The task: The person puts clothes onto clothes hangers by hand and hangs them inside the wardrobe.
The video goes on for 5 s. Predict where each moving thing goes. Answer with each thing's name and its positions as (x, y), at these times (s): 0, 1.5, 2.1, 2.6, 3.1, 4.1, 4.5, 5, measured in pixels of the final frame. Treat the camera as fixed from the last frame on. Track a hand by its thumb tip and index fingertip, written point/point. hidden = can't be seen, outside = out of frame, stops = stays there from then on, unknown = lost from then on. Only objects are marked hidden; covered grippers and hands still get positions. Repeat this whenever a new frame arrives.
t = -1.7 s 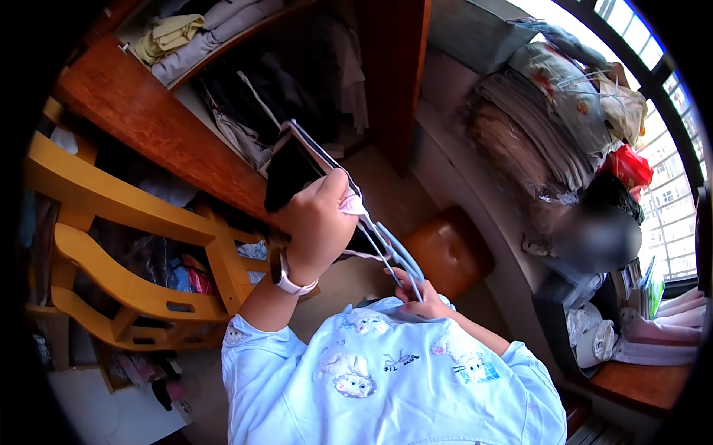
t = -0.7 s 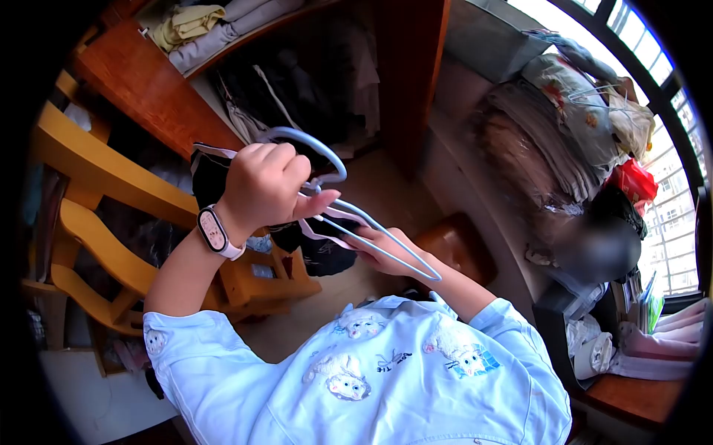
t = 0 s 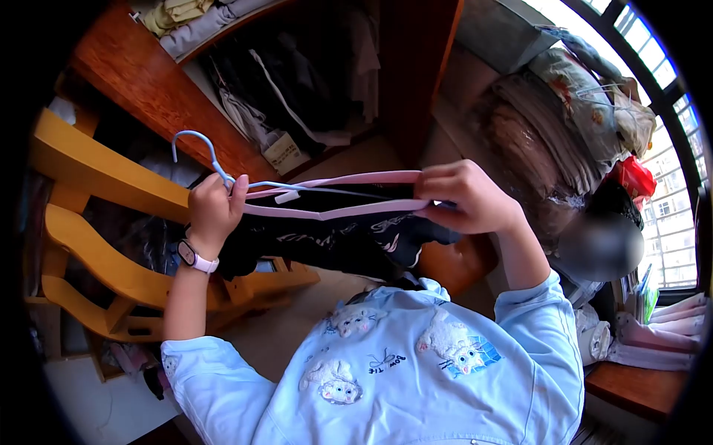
black top with pink trim: (329, 237) (348, 61) (346, 36) (332, 37) hidden hidden hidden hidden
light blue plastic hanger: (267, 186) (350, 34) hidden hidden hidden hidden hidden hidden
thin turquoise hanger: (599, 99) (599, 99) (599, 99) (599, 99) (599, 99) (609, 89) (609, 70) (598, 47)
left hand: (247, 178)/(229, 197) (318, 27)/(316, 27) (257, 90)/(259, 92) (274, 71)/(274, 77) (375, 61)/(373, 64) (428, 90)/(425, 93) (425, 89)/(423, 91) (442, 85)/(440, 87)
right hand: (426, 208)/(425, 199) (368, 48)/(371, 56) (345, 14)/(349, 14) (356, 26)/(361, 27) (508, 89)/(512, 90) (605, 94)/(604, 99) (593, 63)/(588, 71) (598, 39)/(592, 47)

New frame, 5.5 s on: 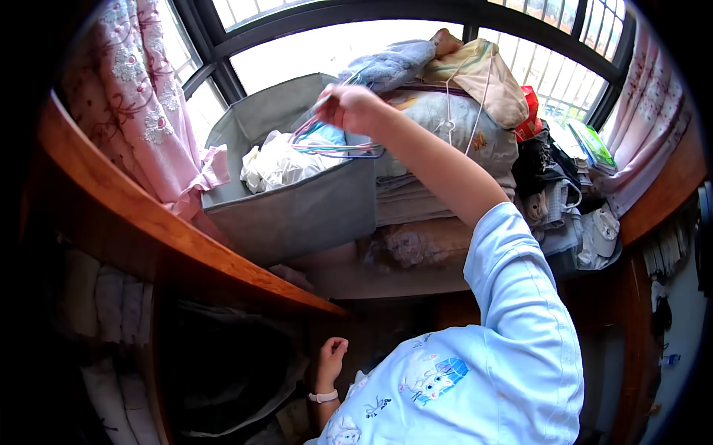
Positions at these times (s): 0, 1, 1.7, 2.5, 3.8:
thin turquoise hanger: (329, 102) (324, 128) hidden hidden hidden
pale pink hanger with metal hook: (468, 106) (480, 60) (553, 402) (613, 368) (604, 234)
white T-shirt with blue print: hidden hidden hidden (684, 308) (597, 238)
left hand: (346, 343)/(347, 342) (383, 336)/(381, 334) unknown
right hand: (325, 91)/(319, 98) (485, 114)/(505, 91) (533, 426)/(521, 416) (603, 392)/(593, 387) (632, 258)/(629, 249)

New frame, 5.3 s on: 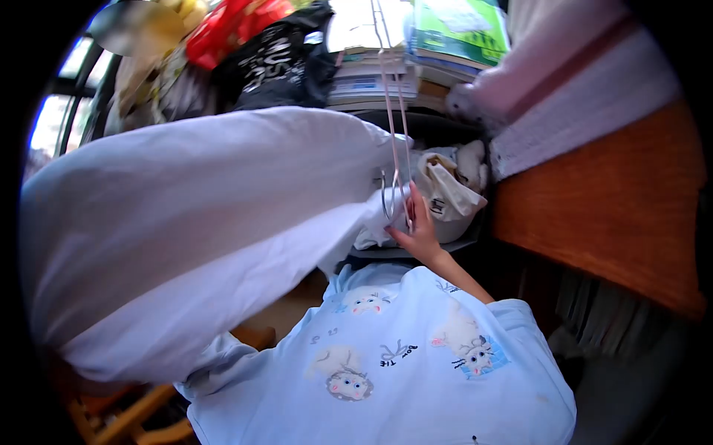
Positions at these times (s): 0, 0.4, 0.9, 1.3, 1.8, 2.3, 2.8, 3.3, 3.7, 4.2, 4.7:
pale pink hanger with metal hook: (394, 122) (206, 140) (150, 400) (213, 378) (185, 394) (181, 388) (178, 382) (174, 375) (173, 375) (168, 370) (173, 374)
white T-shirt with blue print: (212, 228) (187, 370) (193, 419) (220, 432) (209, 376) (186, 359) (153, 383) (155, 388) (153, 383) (147, 381) (148, 392)
left hand: (82, 282)/(69, 272) (130, 426)/(128, 430) (165, 428)/(160, 424) outside (210, 373)/(214, 366) (185, 362)/(186, 357) (140, 382)/(142, 385) (139, 390)/(140, 391) (137, 387)/(138, 388) (137, 379)/(138, 380) (137, 394)/(138, 395)
right hand: (389, 224)/(404, 188) (262, 224)/(266, 225) (195, 401)/(168, 388) (258, 383)/(256, 376) (198, 387)/(199, 384) (186, 369)/(185, 367) (192, 386)/(197, 380) stops

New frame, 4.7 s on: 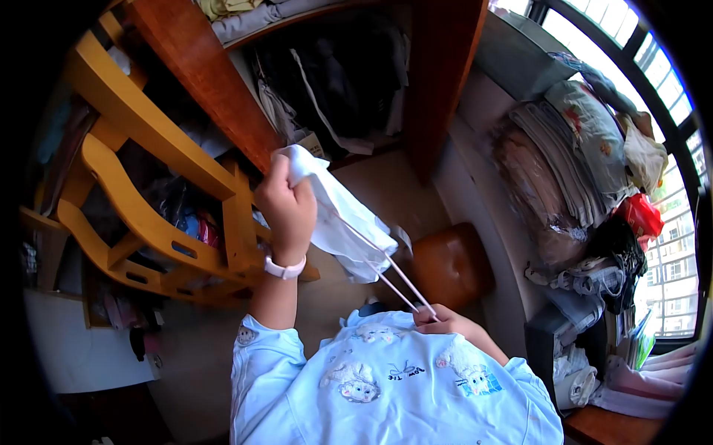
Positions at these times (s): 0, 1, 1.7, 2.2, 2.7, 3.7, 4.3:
pale pink hanger with metal hook: (373, 254) (400, 188) (308, 212) (314, 204) (284, 218) (357, 91) (406, 62)
white T-shirt with blue print: (340, 217) (324, 232) (342, 264) (360, 228) (322, 241) (370, 99) (378, 68)
left hand: (299, 167)/(298, 172) (359, 152)/(307, 175) (259, 223)/(249, 237) (248, 231)/(246, 240) (256, 237)/(253, 248) (339, 97)/(326, 100) (329, 57)/(323, 66)
right hand: (420, 331)/(425, 329) (357, 228)/(369, 212) (421, 220)/(418, 197) (433, 165)/(454, 150) (353, 224)/(338, 199) (411, 90)/(414, 81) (418, 80)/(418, 86)

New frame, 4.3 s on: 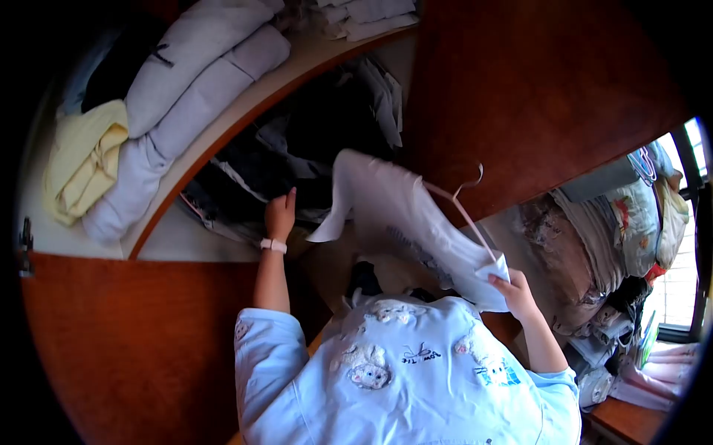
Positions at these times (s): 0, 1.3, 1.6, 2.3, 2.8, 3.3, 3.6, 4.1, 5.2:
thin turquoise hanger: hidden hidden hidden hidden (640, 145) (681, 122) hidden (639, 317) (635, 82)
white T-shirt with blue print: (407, 228) (358, 118) (359, 112) hidden hidden hidden hidden hidden hidden
pink plastic hanger: hidden hidden hidden (667, 209) (644, 150) hidden hidden (663, 337) (605, 373)
left hand: (297, 192)/(292, 207) (293, 217)/(287, 229) (323, 223)/(315, 232) (631, 242)/(630, 235) (650, 131)/(637, 122) unknown
right hand: (490, 277)/(487, 281) (377, 95)/(376, 97) (382, 126)/(392, 117) (439, 432)/(435, 431) (465, 405)/(460, 405) (489, 373)/(486, 372) (513, 359)/(513, 358) (644, 337)/(656, 316) (577, 379)/(585, 388)

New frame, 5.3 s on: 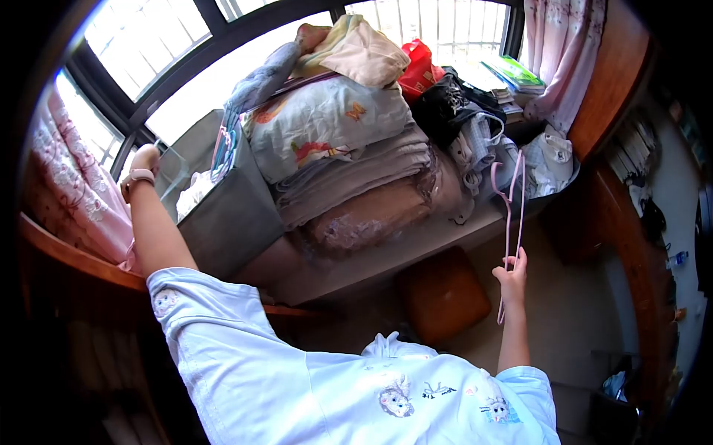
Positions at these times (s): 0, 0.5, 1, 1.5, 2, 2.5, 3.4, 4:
pink plastic hanger: (513, 220) (570, 289) (637, 287) (630, 261) (622, 206) (618, 183) (616, 178) (620, 177)
pale gray garment: hidden hidden (512, 170) (512, 170) (492, 171) (514, 161) (550, 147) (548, 121)
left hand: (157, 155)/(155, 165) (189, 135)/(172, 130) (565, 167)/(569, 149) (549, 195)/(552, 190) (492, 185)/(487, 187) (513, 159)/(508, 162) (548, 146)/(543, 141) (545, 108)/(539, 103)
right hand: (496, 270)/(520, 249) (546, 314)/(547, 300) (619, 311)/(617, 308) (614, 285)/(612, 283) (611, 228)/(609, 226) (616, 208)/(612, 206) (614, 204)/(611, 202) (616, 201)/(612, 199)

